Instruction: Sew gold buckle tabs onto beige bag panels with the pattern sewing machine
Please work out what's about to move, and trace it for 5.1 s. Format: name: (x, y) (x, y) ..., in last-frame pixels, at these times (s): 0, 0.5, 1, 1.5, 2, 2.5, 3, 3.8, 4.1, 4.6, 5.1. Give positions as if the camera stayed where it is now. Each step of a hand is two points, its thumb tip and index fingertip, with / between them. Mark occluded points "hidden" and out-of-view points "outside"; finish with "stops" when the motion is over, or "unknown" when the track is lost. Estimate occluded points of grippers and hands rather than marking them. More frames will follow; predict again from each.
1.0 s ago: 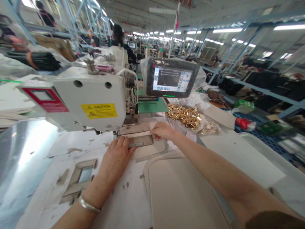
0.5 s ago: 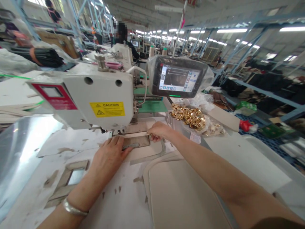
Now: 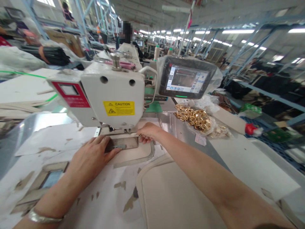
beige bag panel: (131, 141) (133, 138) (147, 136) (151, 136) (170, 132) outside hidden hidden hidden hidden hidden
beige bag panel: (180, 200) (180, 200) (180, 200) (180, 200) (180, 200) (192, 189) (202, 179) (151, 139) stops
beige strap tab: (123, 136) (125, 133) (141, 131) (144, 131) hidden hidden hidden hidden hidden hidden hidden
gold buckle: (142, 138) (144, 135) (157, 133) (162, 133) hidden hidden hidden hidden hidden hidden hidden
left hand: (120, 148)/(111, 143) (121, 145)/(114, 138) (134, 152)/(135, 149) (178, 171)/(175, 159) (181, 172)/(183, 174) unknown
right hand: (138, 136)/(139, 138) (139, 132)/(140, 134) (154, 131)/(156, 130) (159, 129)/(159, 130) (174, 126)/(175, 128) (278, 186)/(270, 173) (206, 159)/(201, 159) (161, 128)/(161, 129) (162, 128)/(163, 128) (177, 162)/(171, 150) (176, 158)/(173, 156)

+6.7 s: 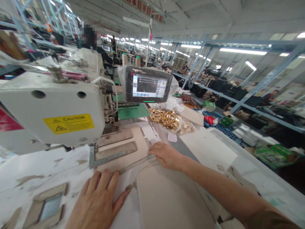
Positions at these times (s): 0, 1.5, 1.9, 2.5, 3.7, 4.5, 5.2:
beige strap tab: hidden hidden hidden hidden (48, 195) (127, 149) (124, 145)
gold buckle: hidden hidden hidden hidden (137, 146) (137, 146) (131, 143)
right hand: (157, 155)/(149, 157) (149, 119)/(150, 119) unknown

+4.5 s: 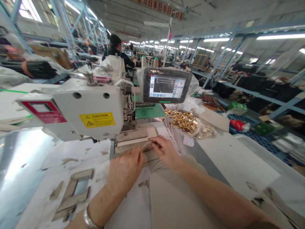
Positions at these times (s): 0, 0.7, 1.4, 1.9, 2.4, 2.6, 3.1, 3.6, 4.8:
beige strap tab: (143, 147) (140, 142) (137, 140) (135, 140) (135, 140) (136, 140) (135, 141) (131, 142) (127, 142)
gold buckle: (152, 145) (146, 141) (146, 138) (150, 138) (150, 136) (152, 138) (151, 139) (152, 141) (147, 142)
left hand: (139, 152)/(137, 156) (144, 149)/(142, 139) (142, 152)/(138, 138) (140, 152)/(136, 141) (139, 152)/(136, 143) (139, 152)/(136, 143) (139, 152)/(137, 142) (145, 150)/(147, 141) (124, 155)/(115, 151)
right hand: (154, 145)/(149, 142) (145, 143)/(148, 146) (142, 138)/(147, 140) (147, 139)/(152, 141) (147, 136)/(151, 136) (147, 136)/(150, 134) (148, 137)/(148, 136) (146, 139)/(150, 139) (143, 140)/(144, 140)

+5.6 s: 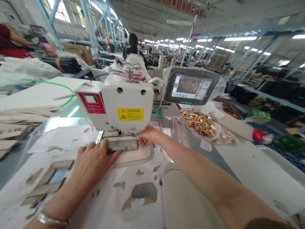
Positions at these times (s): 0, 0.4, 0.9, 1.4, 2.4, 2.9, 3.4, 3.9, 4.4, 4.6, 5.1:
beige bag panel: (131, 145) (142, 142) (156, 140) (162, 142) outside outside outside hidden hidden hidden hidden
beige bag panel: (191, 204) (191, 204) (191, 204) (191, 204) (191, 204) (194, 226) outside (194, 167) (195, 148) (175, 145) (157, 143)
stack of beige panels: (191, 205) (191, 205) (191, 205) (191, 205) (191, 205) outside outside (177, 223) (173, 209) stops
beige strap tab: (122, 138) (134, 137) (148, 135) (150, 135) hidden hidden hidden hidden hidden hidden hidden
gold buckle: (141, 141) (152, 138) (166, 136) (168, 137) hidden hidden hidden hidden hidden hidden hidden
left hand: (119, 151)/(110, 147) (128, 150)/(122, 143) (132, 154)/(131, 152) (178, 178)/(179, 171) (180, 174)/(183, 166) (152, 191)/(156, 190) (158, 193)/(154, 191) (159, 174)/(154, 162) (157, 186)/(161, 176) (159, 185)/(162, 174) (160, 187)/(152, 166)
right hand: (139, 139)/(138, 140) (150, 136)/(150, 137) (163, 136)/(165, 135) (164, 135)/(167, 135) outside (196, 198)/(197, 173) (189, 213)/(187, 190) (203, 160)/(197, 155) (201, 142)/(200, 140) (186, 140)/(184, 138) (164, 135)/(164, 133)

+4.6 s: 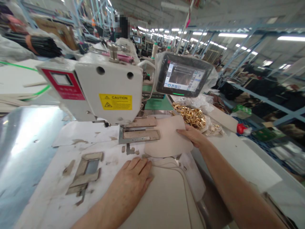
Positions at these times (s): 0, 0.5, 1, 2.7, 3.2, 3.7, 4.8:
beige bag panel: (166, 137) (148, 135) (147, 134) (149, 137) stops
beige strap tab: hidden hidden hidden hidden hidden (105, 140) (155, 136)
left hand: (149, 176)/(152, 165) (149, 178)/(143, 157) (145, 170)/(143, 155) (55, 159)/(57, 164) unknown
right hand: (177, 132)/(176, 130) (156, 127)/(156, 126) (168, 154)/(162, 143) unknown

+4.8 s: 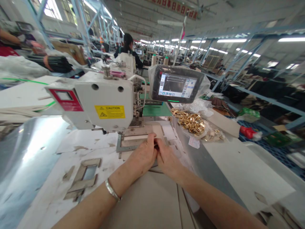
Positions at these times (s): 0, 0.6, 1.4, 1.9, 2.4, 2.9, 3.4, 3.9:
beige strap tab: (150, 142) (145, 137) (139, 137) (140, 136) (143, 137) (140, 137) (143, 137) (143, 137)
gold buckle: (156, 144) (159, 138) (150, 136) (157, 136) stops
left hand: (152, 148)/(156, 138) (146, 150)/(143, 137) (143, 151)/(135, 138) (143, 148)/(132, 140) (144, 148)/(140, 136) (144, 148)/(146, 139) stops
right hand: (158, 151)/(150, 143) (151, 137)/(158, 137) (145, 136)/(149, 138) (154, 134)/(155, 134) (153, 136)/(156, 137) (151, 137)/(156, 137) (152, 135)/(154, 136) (154, 135)/(155, 132)

